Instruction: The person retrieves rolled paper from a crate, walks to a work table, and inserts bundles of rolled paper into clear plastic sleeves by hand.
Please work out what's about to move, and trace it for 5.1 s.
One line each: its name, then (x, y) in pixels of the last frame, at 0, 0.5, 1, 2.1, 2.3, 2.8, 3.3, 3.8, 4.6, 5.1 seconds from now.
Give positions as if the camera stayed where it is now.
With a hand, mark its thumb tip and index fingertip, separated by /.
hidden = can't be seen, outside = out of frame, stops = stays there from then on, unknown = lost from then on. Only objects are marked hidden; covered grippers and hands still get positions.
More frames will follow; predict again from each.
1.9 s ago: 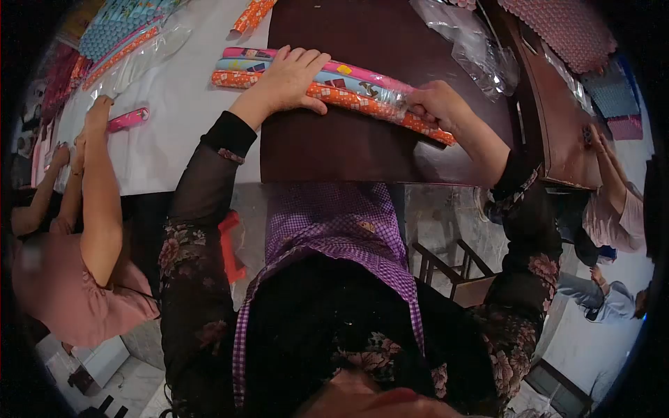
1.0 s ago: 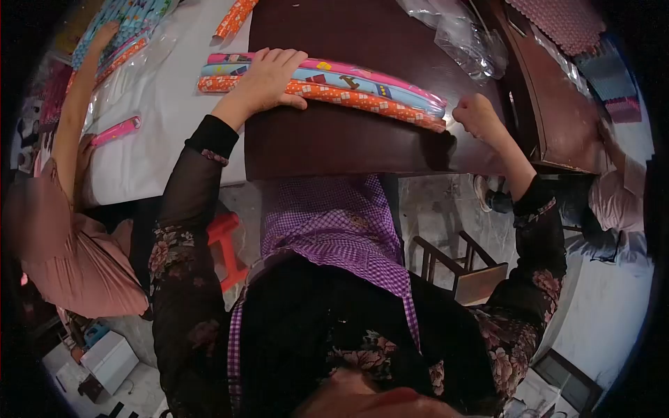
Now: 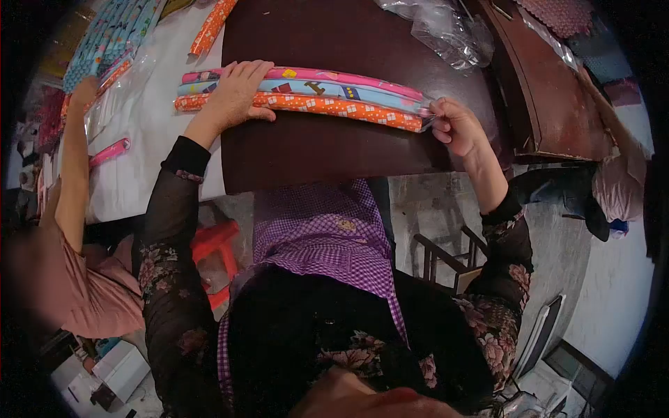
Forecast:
three wrapping paper rolls in a clear plastic sleeve: (303, 90) (304, 91) (304, 90) (296, 89) (294, 87) (291, 87) (286, 86) (296, 92) (288, 87) (288, 86)
left hand: (273, 114)/(269, 63) (273, 116)/(271, 62) (272, 116)/(270, 62) (269, 116)/(266, 62) (271, 119)/(267, 64) (271, 120)/(267, 65) (268, 118)/(265, 63) (274, 119)/(281, 67) (282, 121)/(286, 65) (282, 123)/(290, 70)
right hand: (433, 103)/(436, 108) (470, 115)/(464, 117) (445, 110)/(440, 117) (448, 134)/(427, 122) (446, 129)/(432, 115) (445, 122)/(435, 116) (430, 106)/(430, 111) (443, 95)/(430, 104) (432, 101)/(434, 108) (431, 98)/(441, 107)

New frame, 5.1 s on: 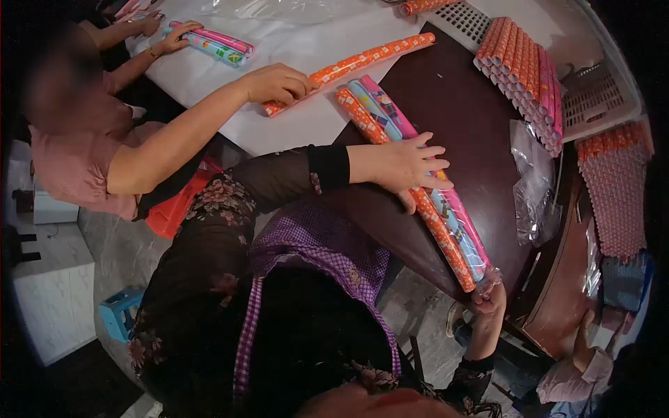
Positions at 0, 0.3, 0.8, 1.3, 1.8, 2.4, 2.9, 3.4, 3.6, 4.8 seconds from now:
three wrapping paper rolls in a clear plastic sleeve: (428, 177) (425, 175) (424, 176) (423, 178) (421, 176) (428, 186) (431, 194) (429, 189) (428, 190) (439, 197)
right hand: (490, 267)/(490, 279) (489, 265)/(488, 274) (486, 270)/(483, 274) (476, 280)/(476, 279) (477, 276)/(479, 278) (479, 277)/(477, 278) (477, 281)/(476, 279) (482, 275)/(480, 276) (479, 274)/(479, 277) (479, 300)/(478, 294)

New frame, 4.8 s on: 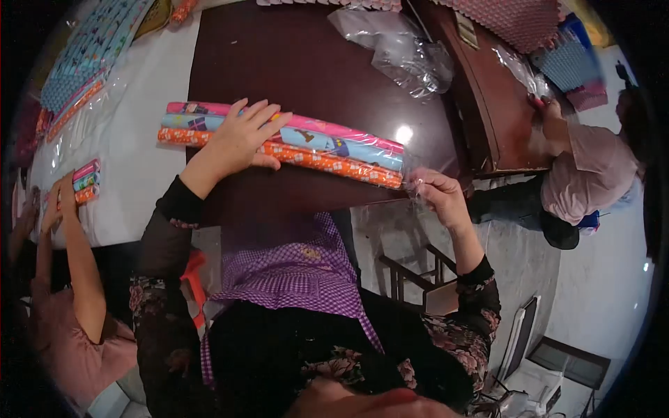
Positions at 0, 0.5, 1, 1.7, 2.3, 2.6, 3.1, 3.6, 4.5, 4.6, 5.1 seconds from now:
three wrapping paper rolls in a clear plastic sleeve: (284, 137) (292, 139) (289, 137) (268, 130) stops
right hand: (420, 185)/(414, 180) (406, 183)/(405, 189) (399, 187)/(397, 192) (405, 178)/(404, 185) (399, 185)/(398, 187) (399, 181)/(400, 184) (400, 180)/(399, 182) (405, 170)/(407, 177) (404, 161)/(410, 167) (403, 160)/(407, 168) (405, 153)/(403, 159)

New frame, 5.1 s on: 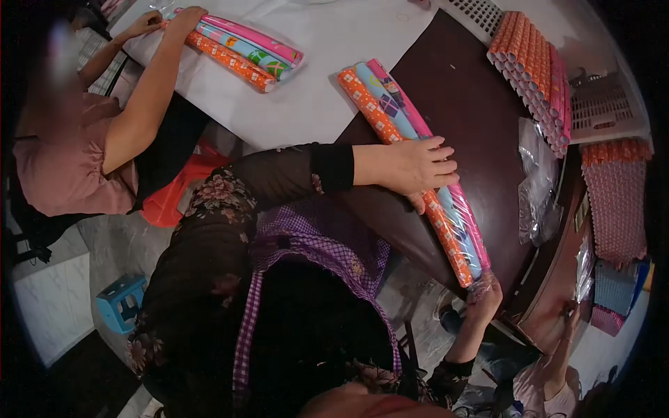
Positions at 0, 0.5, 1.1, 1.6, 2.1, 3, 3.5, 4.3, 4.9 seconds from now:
three wrapping paper rolls in a clear plastic sleeve: (429, 167) (427, 168) (427, 168) (427, 167) (431, 181) (435, 187) (438, 190) (432, 174) (441, 175)
left hand: (418, 210)/(455, 176) (419, 210)/(457, 177) (419, 209)/(455, 176) (421, 211)/(455, 176) (419, 208)/(458, 178) (419, 206)/(459, 177) (416, 202)/(460, 176) (419, 208)/(458, 174) (390, 56)/(385, 66)
right hand: (489, 270)/(483, 272) (490, 267)/(484, 267) (489, 261)/(483, 263) (481, 274)/(478, 276) (480, 271)/(478, 270) (468, 275)/(463, 277) (497, 296)/(490, 289) (457, 284)/(496, 254) (463, 282)/(493, 262)

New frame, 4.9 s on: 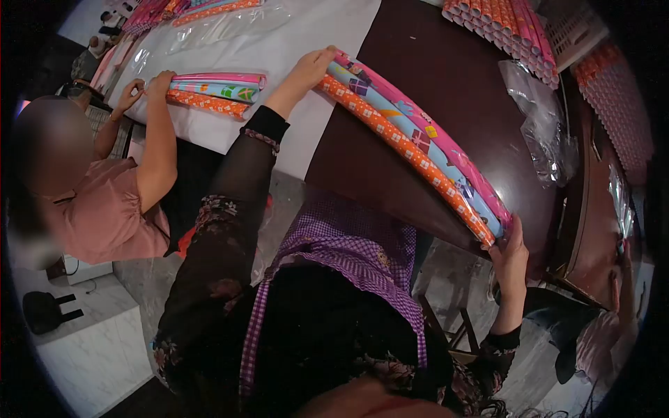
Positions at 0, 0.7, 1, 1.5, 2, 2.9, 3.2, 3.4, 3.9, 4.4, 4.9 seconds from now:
three wrapping paper rolls in a clear plastic sleeve: (423, 139) (412, 145) (415, 151) (419, 154) (435, 163) (411, 149) (406, 145) (403, 146) (406, 140) (405, 139) (415, 151)
left hand: (334, 49)/(337, 60) (319, 64)/(321, 67) (323, 68)/(309, 70) (414, 149)/(420, 113) (413, 150)/(421, 116) (414, 153)/(425, 120) (413, 153)/(423, 121) (414, 154)/(424, 121) (414, 152)/(423, 122) (415, 154)/(425, 123) (411, 150)/(425, 121)
right hand: (490, 246)/(515, 215) (496, 242)/(516, 212) (490, 242)/(510, 208) (486, 247)/(511, 208) (527, 239)/(531, 235) (507, 211)/(505, 218) (508, 218)/(505, 228) (510, 216)/(506, 222) (508, 214)/(506, 223) (508, 213)/(506, 217) (516, 219)/(515, 221)

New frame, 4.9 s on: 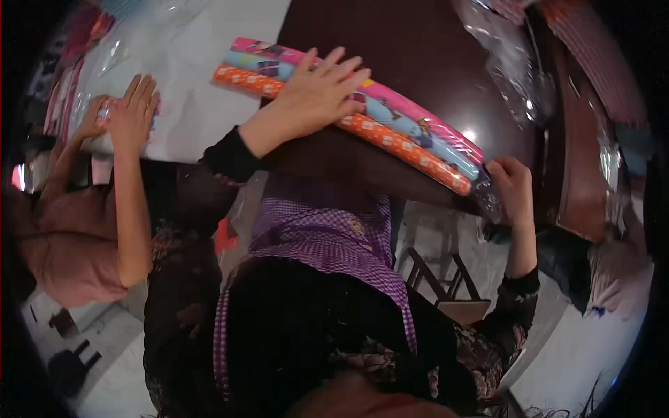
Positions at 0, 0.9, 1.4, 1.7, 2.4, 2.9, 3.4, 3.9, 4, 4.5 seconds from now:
three wrapping paper rolls in a clear plastic sleeve: (361, 107) (378, 113) (374, 113) (358, 104) (346, 99) (347, 98) (344, 96) (349, 96) stops
right hand: (491, 162)/(491, 164) (487, 184)/(497, 171) (508, 177)/(512, 167) (488, 179)/(491, 174) (478, 174)/(477, 181) (479, 183)/(482, 186) (469, 192)/(470, 197) (485, 166)/(485, 169) (484, 160)/(483, 166) (484, 158)/(483, 166)

